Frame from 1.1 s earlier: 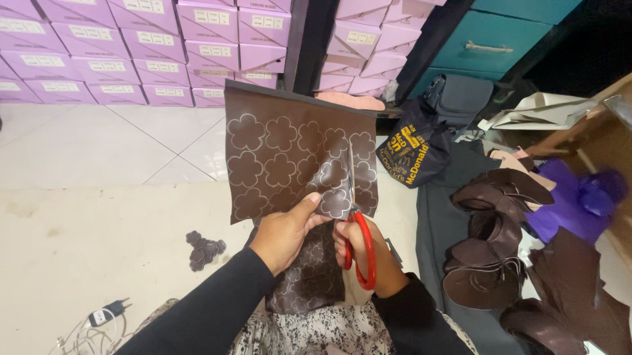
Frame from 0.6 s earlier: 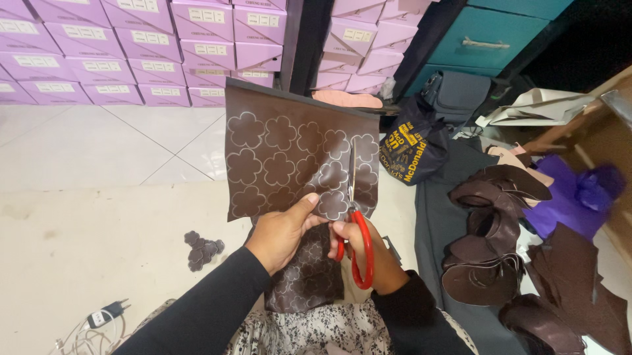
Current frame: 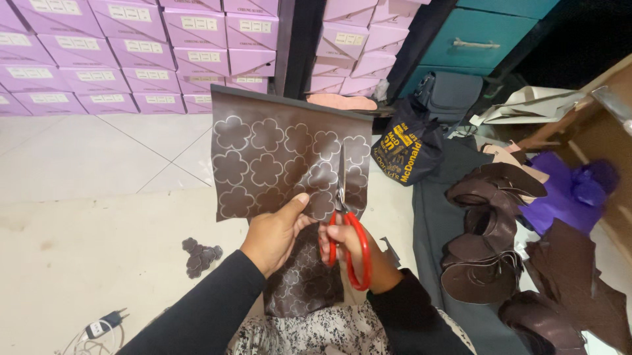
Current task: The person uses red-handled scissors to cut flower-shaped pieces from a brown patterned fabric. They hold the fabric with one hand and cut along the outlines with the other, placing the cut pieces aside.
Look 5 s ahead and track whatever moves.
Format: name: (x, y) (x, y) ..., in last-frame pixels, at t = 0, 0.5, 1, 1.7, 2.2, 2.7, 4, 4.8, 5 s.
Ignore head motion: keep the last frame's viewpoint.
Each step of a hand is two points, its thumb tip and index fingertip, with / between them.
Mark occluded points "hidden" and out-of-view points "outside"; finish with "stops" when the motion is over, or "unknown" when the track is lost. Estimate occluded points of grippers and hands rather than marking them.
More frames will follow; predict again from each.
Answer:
red-handled scissors: (344, 215) (340, 218) (346, 217) (344, 215) (346, 215) (343, 215) (348, 212) (372, 211) (360, 214)
brown sheet with flower outlines: (290, 160) (297, 165) (293, 164) (293, 163) (289, 166) (290, 163) (293, 169) (322, 172) (346, 185)
left hand: (300, 197)/(315, 208) (304, 210)/(304, 208) (305, 200)/(319, 211) (305, 199)/(319, 218) (306, 201)/(320, 211) (303, 199)/(317, 213) (310, 205)/(326, 212) (333, 226)/(339, 235) (339, 264)/(347, 257)
right hand: (332, 227)/(324, 230) (337, 219)/(317, 234) (338, 229)/(326, 230) (335, 225)/(327, 229) (332, 225)/(335, 236) (336, 226)/(333, 243) (336, 222)/(332, 231) (358, 222)/(347, 209) (364, 233)/(360, 209)

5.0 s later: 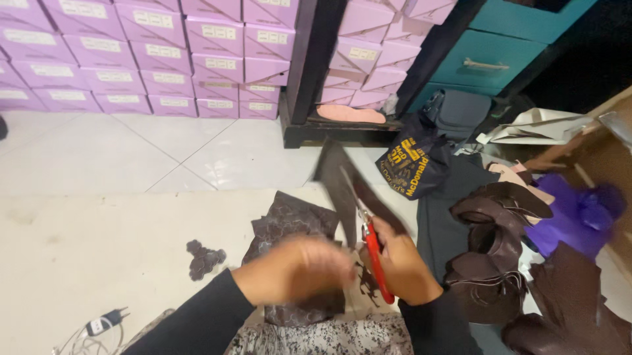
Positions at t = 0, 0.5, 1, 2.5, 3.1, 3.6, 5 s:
red-handled scissors: (366, 227) (365, 270) (353, 279) (338, 269) (337, 269) (339, 268) (345, 270)
brown sheet with flower outlines: (354, 197) (305, 235) (294, 255) (287, 259) (288, 258) (289, 256) (285, 262)
left hand: (345, 277)/(352, 271) (296, 198)/(297, 216) (286, 216)/(295, 212) (290, 228)/(290, 232) (289, 226)/(292, 225) (291, 221)/(295, 220) (294, 229)/(296, 228)
right hand: (370, 246)/(366, 222) (341, 267)/(342, 274) (337, 289)/(329, 284) (333, 288)/(331, 291) (337, 287)/(324, 264) (327, 280)/(330, 289) (350, 303)/(338, 294)

